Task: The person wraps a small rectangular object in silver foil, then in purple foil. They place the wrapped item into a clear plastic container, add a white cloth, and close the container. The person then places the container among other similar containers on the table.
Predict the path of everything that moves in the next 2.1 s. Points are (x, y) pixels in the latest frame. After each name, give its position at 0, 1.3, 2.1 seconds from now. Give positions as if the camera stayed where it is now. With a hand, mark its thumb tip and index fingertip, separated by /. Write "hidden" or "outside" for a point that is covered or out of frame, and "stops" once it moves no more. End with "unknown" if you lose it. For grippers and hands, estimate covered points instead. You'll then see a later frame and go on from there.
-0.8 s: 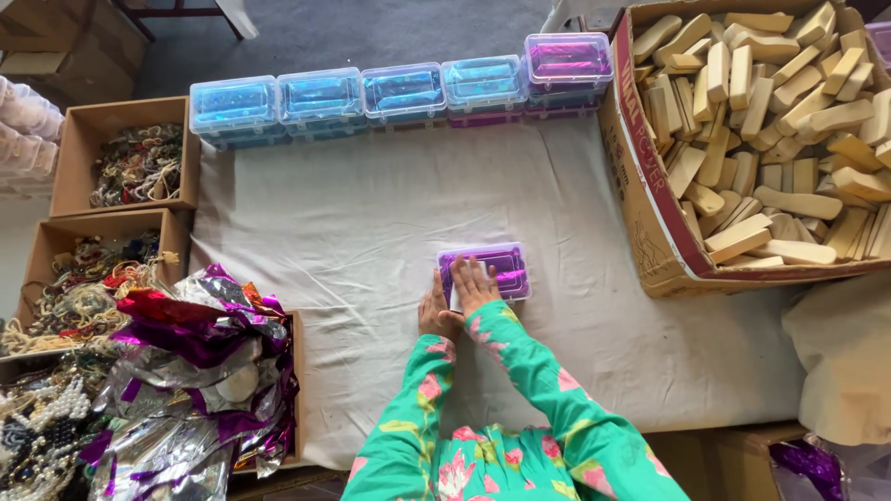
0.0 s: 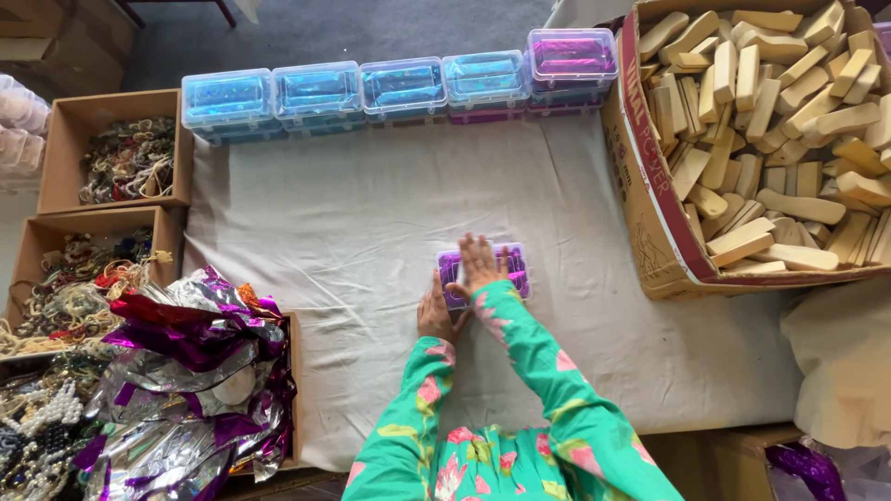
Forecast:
clear plastic container with purple foil contents: (483, 274) (488, 194) (475, 72)
left hand: (471, 310)/(436, 275) (503, 230)/(514, 198) (481, 96)/(499, 68)
right hand: (445, 293)/(460, 242) (588, 296)/(586, 274) (582, 296)/(582, 274)

